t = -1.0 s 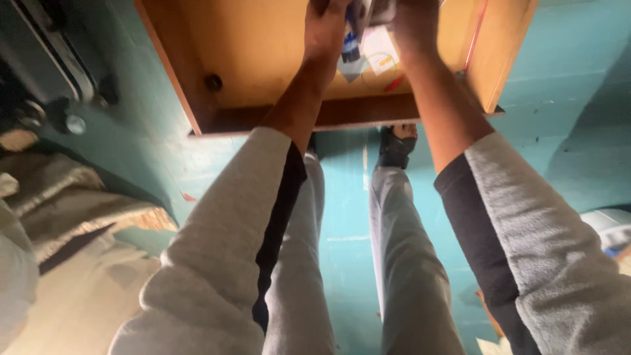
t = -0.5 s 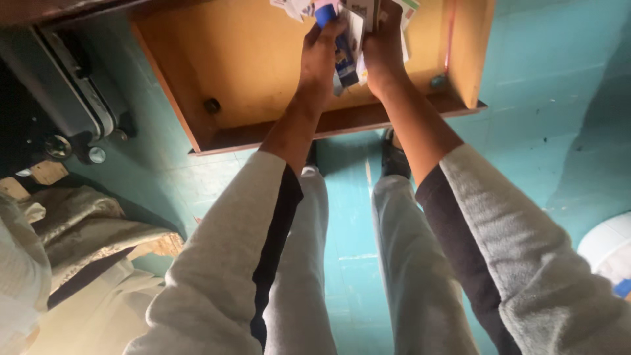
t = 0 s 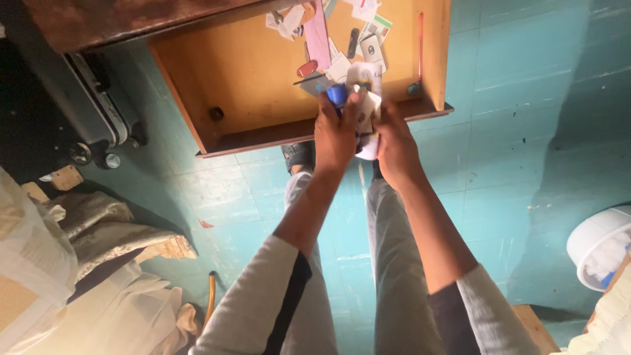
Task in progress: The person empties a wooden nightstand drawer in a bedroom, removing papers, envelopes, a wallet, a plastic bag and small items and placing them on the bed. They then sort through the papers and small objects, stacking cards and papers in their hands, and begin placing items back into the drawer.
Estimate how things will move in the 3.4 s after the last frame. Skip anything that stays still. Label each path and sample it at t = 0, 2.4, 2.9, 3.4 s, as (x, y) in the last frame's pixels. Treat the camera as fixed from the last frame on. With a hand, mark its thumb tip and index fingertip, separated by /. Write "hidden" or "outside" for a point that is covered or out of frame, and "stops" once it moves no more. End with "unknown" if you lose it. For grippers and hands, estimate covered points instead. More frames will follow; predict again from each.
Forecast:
stack of cards and papers: (365, 106) (423, 83) (417, 81) (427, 87)
blue glue stick: (340, 106) (422, 111) (414, 110) (422, 114)
right hand: (373, 121)/(368, 98) (422, 102)/(415, 85) (415, 102)/(410, 88) (419, 111)/(417, 90)

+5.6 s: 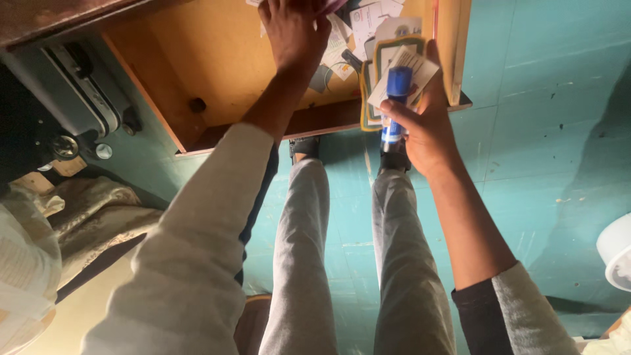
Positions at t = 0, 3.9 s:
stack of cards and papers: (397, 71) (436, 104)
blue glue stick: (395, 106) (426, 137)
green-bordered name badge: (371, 99) (400, 130)
right hand: (385, 109)/(418, 51) (421, 138)/(430, 100)

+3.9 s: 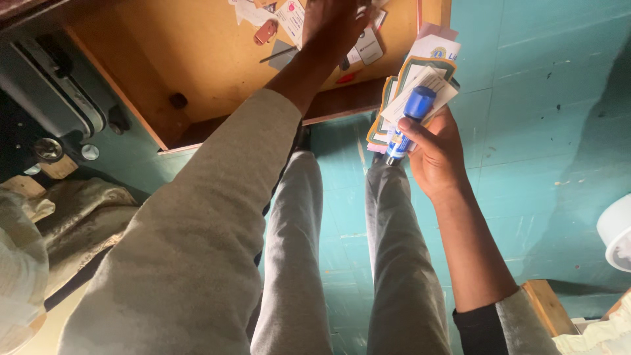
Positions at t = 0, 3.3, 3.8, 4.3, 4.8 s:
stack of cards and papers: (419, 87) (418, 113) (417, 73) (426, 76) (420, 94)
blue glue stick: (410, 122) (407, 146) (405, 109) (412, 106) (407, 123)
green-bordered name badge: (383, 116) (382, 139) (385, 101) (386, 102) (382, 118)
pink folded paper: (434, 34) (430, 65) (432, 16) (461, 17) (449, 41)
white card with red print: hidden (359, 36) (361, 78) (384, 75) (379, 97)
left hand: (370, 15)/outside (357, 3)/outside (359, 72)/(358, 59) (373, 52)/(367, 37) (358, 17)/outside
right hand: (404, 123)/(413, 83) (403, 148)/(411, 110) (393, 112)/(408, 74) (406, 101)/(413, 69) (401, 119)/(407, 86)

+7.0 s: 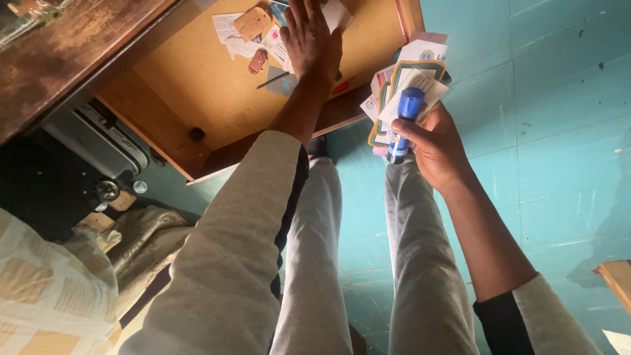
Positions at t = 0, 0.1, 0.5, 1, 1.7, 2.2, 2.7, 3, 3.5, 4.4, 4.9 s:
stack of cards and papers: (410, 91) (409, 91) (401, 92) (405, 97) (404, 103) (409, 105) (410, 104) (401, 105) (406, 84) (395, 82) outside
blue glue stick: (405, 123) (403, 123) (397, 125) (403, 129) (401, 134) (404, 135) (404, 134) (397, 135) (404, 116) (406, 123) (527, 184)
green-bordered name badge: (381, 120) (379, 120) (373, 123) (378, 126) (376, 131) (379, 132) (379, 131) (374, 133) (376, 115) hidden hidden
pink folded paper: (429, 37) (428, 36) (420, 39) (427, 43) (425, 47) (427, 51) (427, 51) (417, 54) (432, 23) outside hidden
white card with red print: (374, 102) (371, 102) (365, 105) (370, 108) (368, 113) (371, 115) (370, 115) (365, 117) (368, 97) hidden hidden
white and blue cards: (333, 15) (329, 13) (329, 10) (330, 16) (326, 20) (325, 24) (326, 27) (326, 29) (333, 45) (363, 111) hidden
left hand: (336, 28)/outside (334, 26)/outside (327, 19)/outside (325, 19)/outside (340, 21)/outside (331, 21)/outside unknown
right hand: (396, 125)/(404, 87) (394, 125)/(402, 87) (387, 125)/(394, 92) (393, 131)/(400, 95) (392, 136)/(398, 97) (394, 137)/(401, 98) (394, 136)/(400, 98) (388, 138)/(394, 101) (394, 117)/(398, 78) (406, 112)/(396, 74) (536, 171)/(532, 133)

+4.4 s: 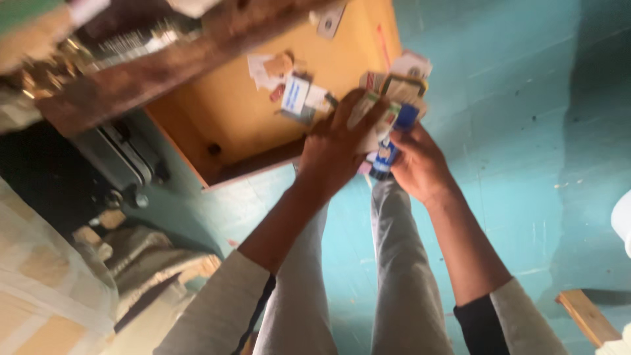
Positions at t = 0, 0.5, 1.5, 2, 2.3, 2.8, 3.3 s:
stack of cards and papers: (390, 106) (560, 164) outside outside outside outside hidden
blue glue stick: (394, 140) (478, 186) outside hidden hidden hidden hidden
pink folded paper: (415, 59) hidden hidden outside outside outside hidden
left hand: (365, 143)/(386, 99) (505, 190)/(579, 150) outside outside outside outside (370, 107)/(385, 106)
right hand: (395, 131)/(387, 108) (482, 175)/(478, 152) outside unknown

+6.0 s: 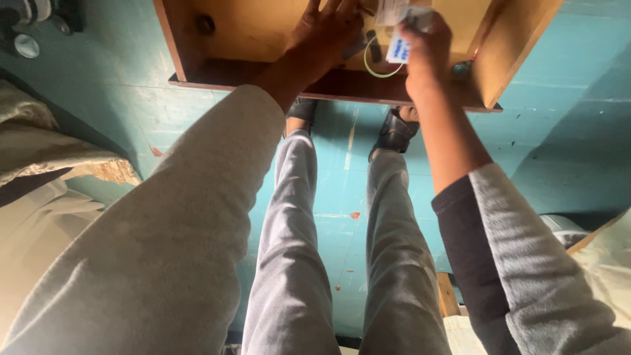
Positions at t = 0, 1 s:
white card with blue lettering: (403, 41) (491, 46)
left hand: (338, 55)/(369, 6) (354, 38)/(360, 13)
right hand: (391, 5)/outside (496, 13)/outside

